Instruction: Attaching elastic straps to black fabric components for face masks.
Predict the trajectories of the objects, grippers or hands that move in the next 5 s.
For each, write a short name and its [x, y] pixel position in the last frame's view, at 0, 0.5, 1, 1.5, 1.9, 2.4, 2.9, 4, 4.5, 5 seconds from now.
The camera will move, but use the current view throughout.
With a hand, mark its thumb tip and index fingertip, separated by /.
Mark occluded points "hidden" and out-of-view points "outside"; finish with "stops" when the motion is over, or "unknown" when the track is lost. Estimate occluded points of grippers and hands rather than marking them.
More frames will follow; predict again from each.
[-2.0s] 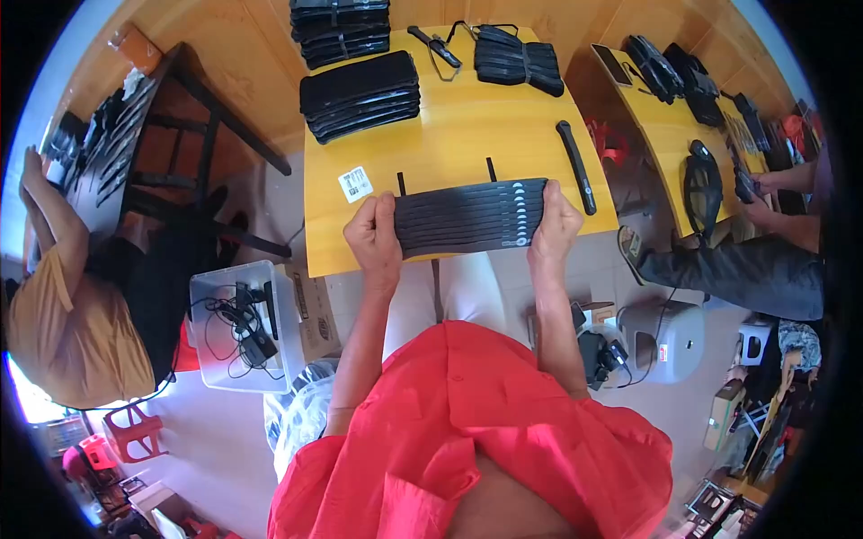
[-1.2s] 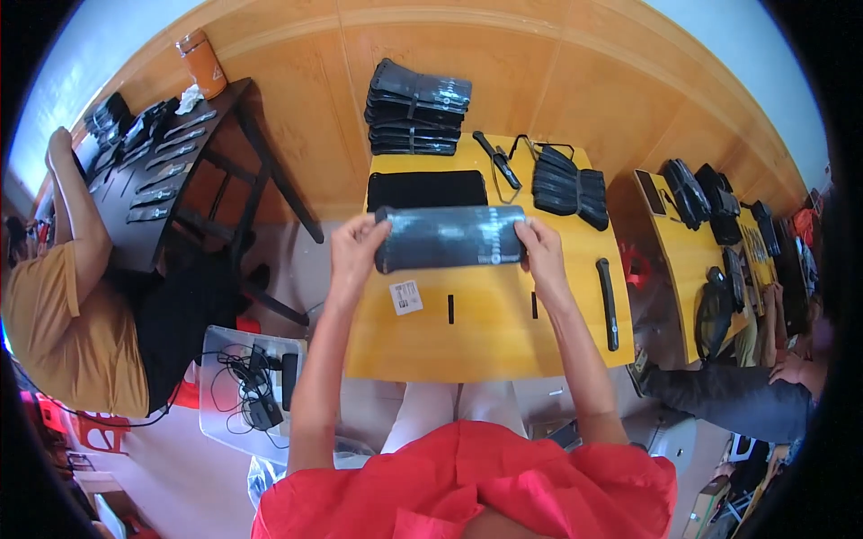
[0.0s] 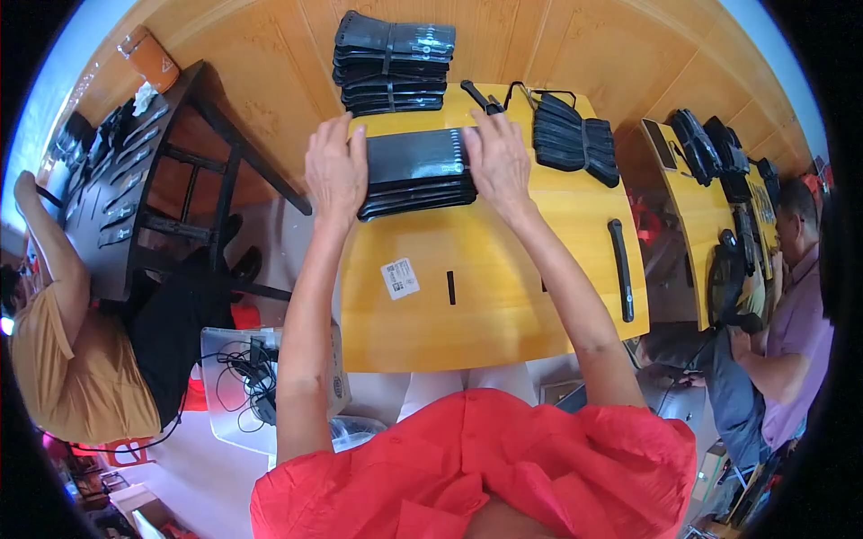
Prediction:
narrow stack of black straps: [623, 269] [623, 269] [623, 269] [623, 269] [566, 287] [459, 352] [486, 361] [485, 362] [477, 361] [474, 358]
left hand: [358, 133]/[344, 121] [395, 158]/[382, 132] [389, 155]/[374, 126] [378, 293]/[378, 276] [479, 368]/[482, 349] [481, 371]/[494, 364] [510, 390]/[516, 370] [517, 387]/[517, 367] [516, 388]/[510, 364] [518, 384]/[509, 362]
right hand: [465, 136]/[475, 119] [421, 163]/[423, 134] [446, 181]/[453, 144] [612, 292]/[630, 282] [572, 335]/[570, 322] [511, 416]/[517, 396] [523, 417]/[524, 397] [545, 401]/[543, 397] [539, 410]/[537, 407] [539, 402]/[537, 400]

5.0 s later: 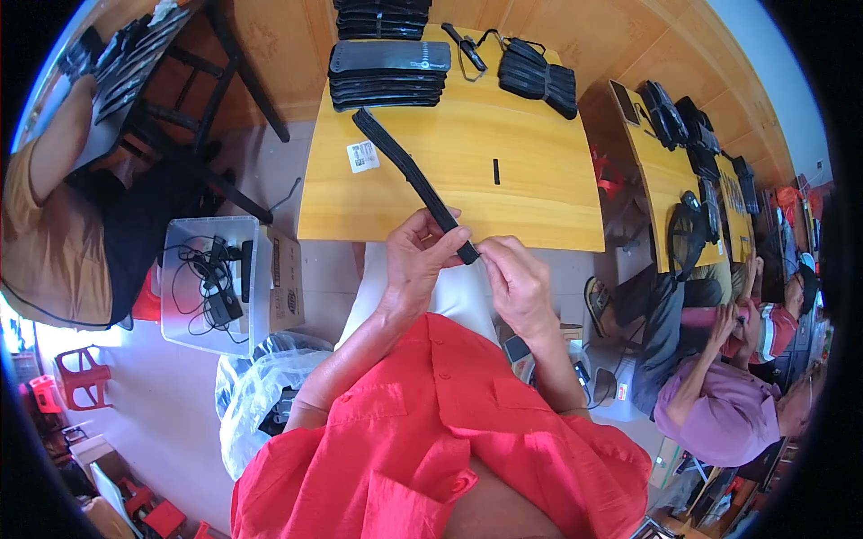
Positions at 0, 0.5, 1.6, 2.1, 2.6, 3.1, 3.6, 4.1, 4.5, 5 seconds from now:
narrow stack of black straps: [419, 183] [422, 185] [430, 214] [410, 278] [326, 188] stops
black strap with white logo: hidden hidden [462, 248] [571, 199] [570, 197] [542, 223] [507, 233] [470, 207] [450, 152] [448, 152]
left hand: [464, 229]/[456, 214] [462, 233]/[456, 217] [438, 262]/[443, 252] [361, 306]/[379, 313] [324, 218]/[334, 214] [324, 214]/[311, 199] [467, 248]/[472, 254] [426, 216]/[425, 219] [409, 154]/[405, 155] [405, 149]/[400, 149]
right hand: [486, 256]/[484, 247] [480, 249]/[480, 244] [473, 246]/[474, 238] [608, 177]/[607, 176] [633, 201]/[633, 193] [601, 224]/[603, 213] [540, 248]/[542, 227] [513, 220]/[512, 221] [497, 161]/[498, 167] [492, 160]/[496, 165]

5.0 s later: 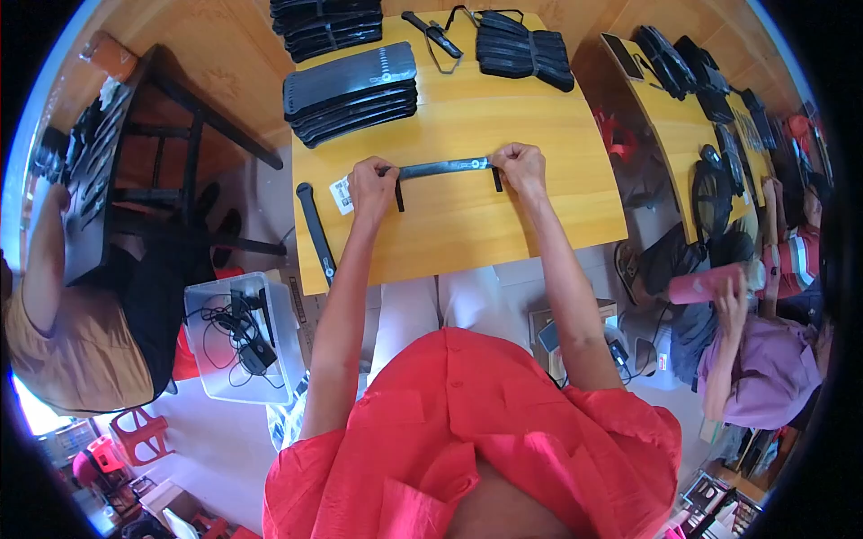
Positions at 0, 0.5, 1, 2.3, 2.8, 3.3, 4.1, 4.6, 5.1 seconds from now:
narrow stack of black straps: [317, 236] [317, 236] [317, 236] [317, 236] [317, 236] [314, 252] [364, 245] [381, 241] [388, 241]
left hand: [393, 169]/[389, 169] [392, 170]/[386, 170] [391, 170]/[380, 169] [319, 271]/[319, 267] [311, 247]/[295, 246] [319, 249]/[318, 248] [407, 262]/[418, 250] [444, 279]/[431, 248] [452, 277]/[440, 247]
right hand: [490, 157]/[496, 161] [488, 158]/[494, 161] [490, 158]/[496, 158] outside outside [443, 339]/[423, 329] [457, 283]/[449, 265] [475, 289]/[465, 282] [486, 285]/[477, 278]

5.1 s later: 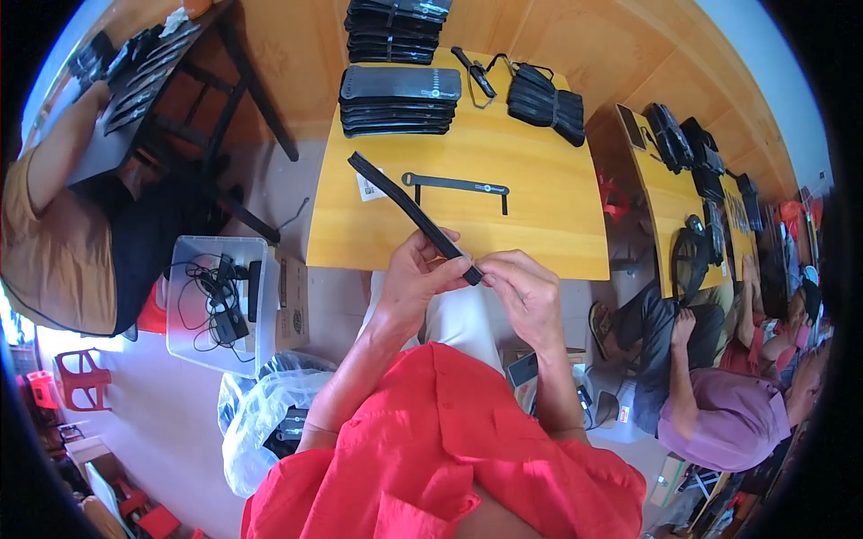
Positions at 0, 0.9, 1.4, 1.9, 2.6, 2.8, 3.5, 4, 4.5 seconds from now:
narrow stack of black straps: [417, 216] [425, 212] [422, 212] [432, 219] [436, 213] [435, 214] [384, 346] [338, 217] [350, 215]
black strap with white logo: hidden hidden hidden [480, 267] [456, 259] [453, 260] [541, 299] [568, 304] [531, 288]
left hand: [465, 260]/[456, 236] [474, 257]/[462, 236] [472, 258]/[458, 236] [474, 277]/[467, 247] [449, 266]/[457, 248] [448, 264]/[451, 253] [349, 367]/[353, 375] [334, 234]/[339, 228] [355, 237]/[335, 216]
right hand: [491, 274]/[486, 264] [497, 272]/[492, 264] [491, 272]/[488, 262] [499, 261]/[497, 253] [473, 278]/[470, 250] [463, 282]/[463, 250] [609, 285]/[609, 287] [620, 284]/[615, 267] [563, 292]/[554, 282]

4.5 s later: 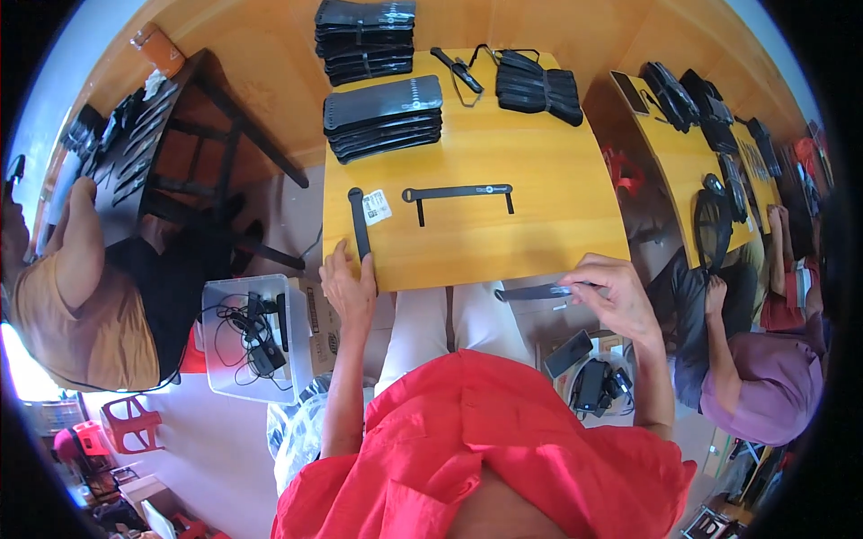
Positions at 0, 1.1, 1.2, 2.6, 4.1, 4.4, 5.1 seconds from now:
black strap with white logo: [542, 291] [461, 201] stops
left hand: [367, 261]/[344, 244] [413, 204]/[409, 203] [414, 204]/[409, 201] [412, 202]/[405, 201] stops
right hand: [575, 290]/[565, 281] [512, 195]/[512, 197] stops

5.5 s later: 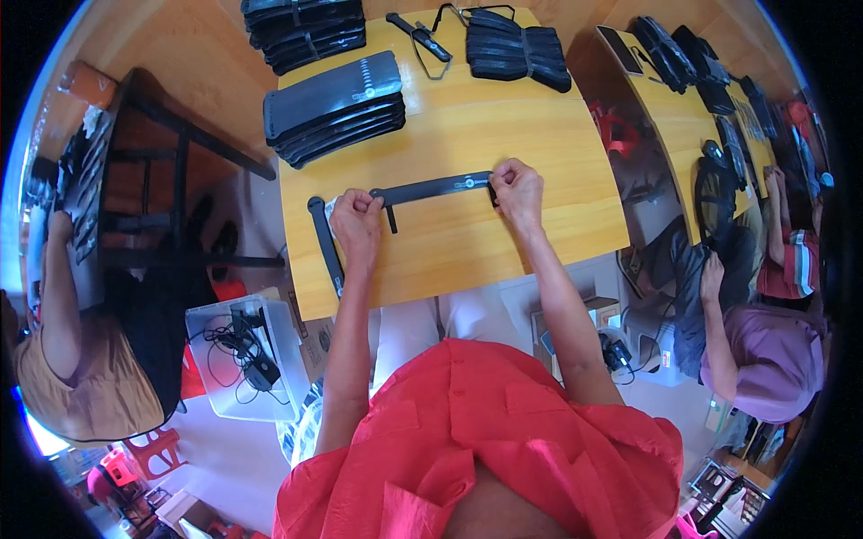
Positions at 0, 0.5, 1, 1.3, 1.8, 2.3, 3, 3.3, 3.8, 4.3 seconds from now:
narrow stack of black straps: [329, 251] [329, 251] [329, 251] [329, 251] [321, 255] [357, 276] [387, 241] [393, 238] [436, 251] [393, 249]
black strap with white logo: hidden hidden hidden hidden hidden hidden hidden hidden [470, 302] [443, 314]
left hand: [378, 206]/[368, 201] [417, 218]/[394, 182] [420, 224]/[401, 188] [392, 234]/[364, 205] [329, 283]/[318, 289] [355, 302]/[374, 283] [427, 307]/[399, 249] [435, 300]/[406, 245] [455, 313]/[435, 261] [432, 304]/[419, 274]
right hand: [494, 176]/[497, 179] [454, 210]/[460, 178] [473, 209]/[488, 175] [509, 196]/[514, 175] [522, 192]/[517, 181] [418, 320]/[407, 310] [455, 335]/[445, 323] [462, 325]/[451, 317] [482, 281]/[482, 278] [478, 296]/[467, 301]

